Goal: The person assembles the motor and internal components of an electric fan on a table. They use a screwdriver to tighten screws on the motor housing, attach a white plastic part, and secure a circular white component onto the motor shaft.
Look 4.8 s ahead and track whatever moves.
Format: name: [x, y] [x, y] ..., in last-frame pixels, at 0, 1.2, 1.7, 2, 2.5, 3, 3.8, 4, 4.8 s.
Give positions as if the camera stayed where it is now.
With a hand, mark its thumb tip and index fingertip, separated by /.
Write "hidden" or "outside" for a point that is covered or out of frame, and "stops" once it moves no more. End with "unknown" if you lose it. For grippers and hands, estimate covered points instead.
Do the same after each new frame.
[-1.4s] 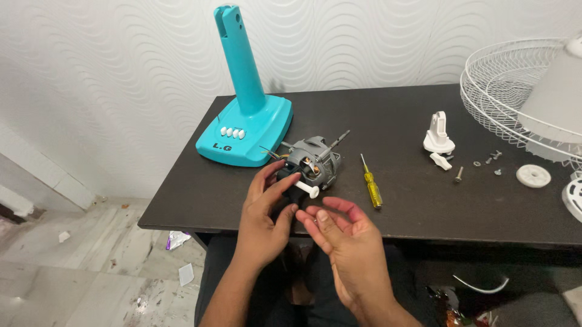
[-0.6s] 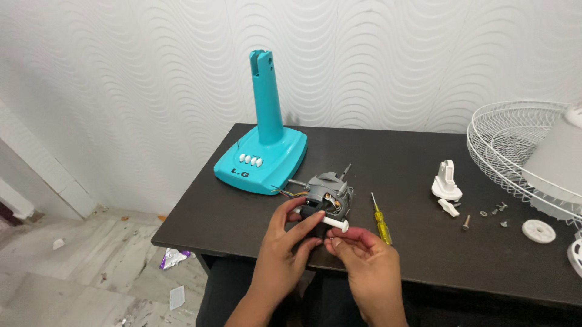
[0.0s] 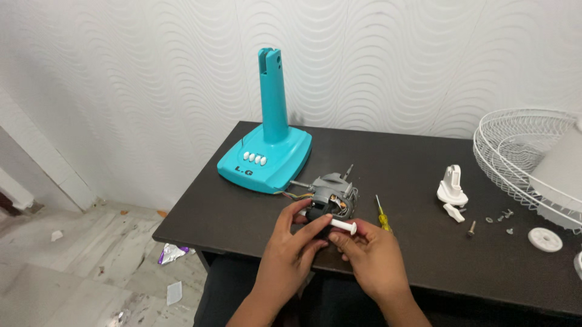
yellow-handled screwdriver: [383, 219] [383, 219] [383, 219] [383, 219] [383, 219] [383, 219] [383, 219] [383, 219] [381, 238]
right hand: [333, 235]/[332, 231] [339, 241]/[333, 235] [336, 243]/[331, 235] [334, 241]/[331, 233] [331, 247]/[331, 239] [328, 247]/[331, 236] [329, 247]/[334, 241] [329, 247]/[334, 243] [379, 242]/[390, 239]

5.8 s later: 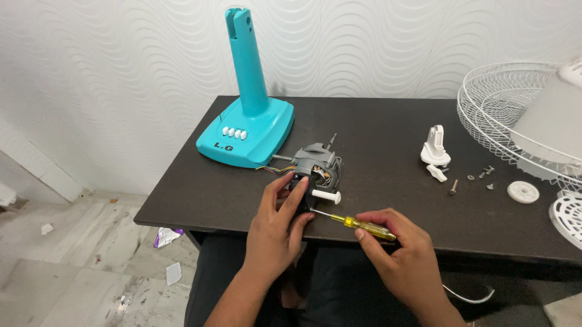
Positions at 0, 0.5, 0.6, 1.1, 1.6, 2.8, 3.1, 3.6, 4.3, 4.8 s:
left hand: [312, 216]/[307, 179] [303, 214]/[307, 181] [302, 214]/[306, 182] [299, 213]/[305, 179] [306, 214]/[310, 180] [308, 214]/[302, 180] [308, 216]/[297, 177] [302, 213]/[297, 177] stops
right hand: [360, 232]/[361, 222] [354, 232]/[361, 217] [354, 234]/[358, 224] [351, 234]/[360, 216] [353, 225]/[362, 211] [354, 224]/[365, 210] [356, 218]/[359, 226] [361, 224]/[365, 222] [361, 219]/[367, 230] [363, 224]/[367, 229]

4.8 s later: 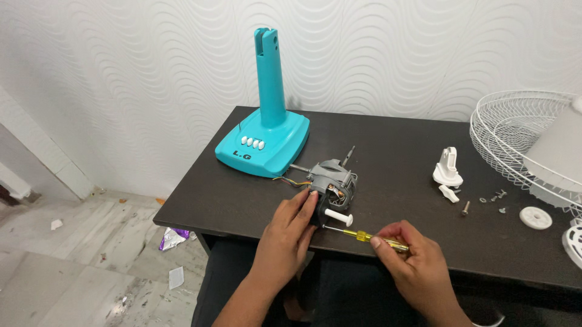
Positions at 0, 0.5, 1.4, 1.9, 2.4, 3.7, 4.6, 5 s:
yellow-handled screwdriver: [368, 237] [369, 238] [369, 236] [369, 233] [369, 236] [371, 234] [365, 240] [381, 241]
right hand: [375, 240]/[379, 244] [370, 245]/[378, 237] [374, 238]/[377, 234] [375, 242]/[379, 233] [371, 240]/[377, 229] [372, 239]/[377, 230] [373, 236]/[374, 241] [384, 242]/[380, 229]

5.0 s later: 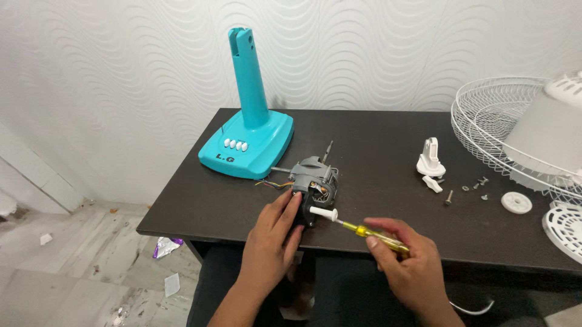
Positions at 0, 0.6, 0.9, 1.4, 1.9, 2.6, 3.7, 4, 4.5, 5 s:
grey metal fan motor with black gearbox: [314, 182] [318, 180] [318, 180] [318, 180] [318, 180] [316, 181] [317, 172] [322, 175] [319, 172] [322, 168]
yellow-handled screwdriver: [369, 234] [366, 212] stops
left hand: [300, 227]/[297, 192] [295, 261]/[293, 235] outside [301, 309]/[299, 303] [306, 211]/[290, 187] [302, 201]/[296, 166] [277, 178]/[268, 160] [281, 184]/[266, 162] [292, 192]/[276, 175] [334, 202]/[332, 163]
right hand: [371, 236]/[367, 222] [349, 233]/[358, 200] [348, 229]/[357, 202] [352, 232]/[360, 208] [354, 230]/[355, 212] [359, 232]/[355, 216] [369, 188]/[367, 210] [367, 203]/[376, 201] [357, 211]/[361, 226] [361, 216]/[365, 231]

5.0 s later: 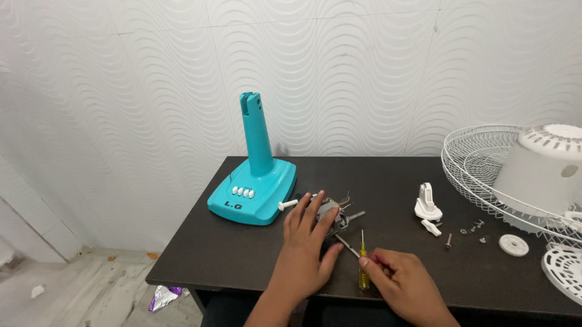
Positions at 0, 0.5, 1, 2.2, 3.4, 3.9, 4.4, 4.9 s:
yellow-handled screwdriver: [364, 265] [364, 265] [364, 265] [364, 265] [364, 265] [364, 265] [375, 235] [376, 228]
left hand: [338, 248]/[335, 210] [331, 240]/[336, 211] [329, 240]/[337, 211] [321, 243]/[325, 206] [330, 245]/[327, 207] [336, 252]/[330, 209] [333, 243]/[328, 202] [334, 242]/[316, 199]
right hand: [364, 261]/[369, 276] [357, 266]/[368, 262] [357, 266]/[365, 269] [362, 264]/[369, 265] [368, 252]/[378, 241] [370, 248]/[380, 250] [365, 254]/[390, 220] [363, 263]/[391, 220]

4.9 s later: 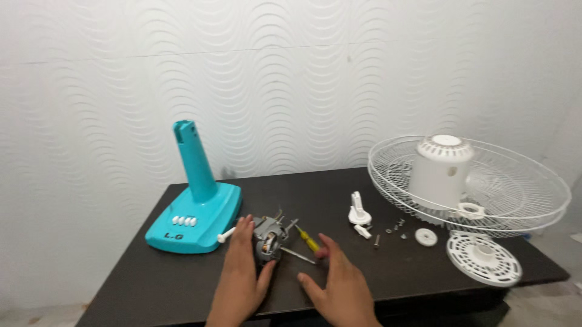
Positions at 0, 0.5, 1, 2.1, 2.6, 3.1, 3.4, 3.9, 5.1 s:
round white slotted motor cover plate: [483, 258] [483, 258] [483, 258] [480, 259] [480, 259] [473, 257] [468, 269] [467, 270] [464, 264]
left hand: [271, 261]/[249, 222] [270, 264]/[244, 226] [273, 261]/[252, 225] [227, 252]/[232, 239] [228, 264]/[229, 229] [268, 274]/[273, 207] [278, 264]/[265, 210] [276, 268]/[266, 208] [278, 263]/[259, 214]
right hand: [300, 277]/[321, 232] [300, 277]/[313, 254] [309, 263]/[317, 277] [482, 278]/[498, 265] [477, 283]/[500, 271] [456, 264]/[482, 243] [447, 280]/[472, 256] [440, 279]/[465, 257] [437, 272]/[463, 252]

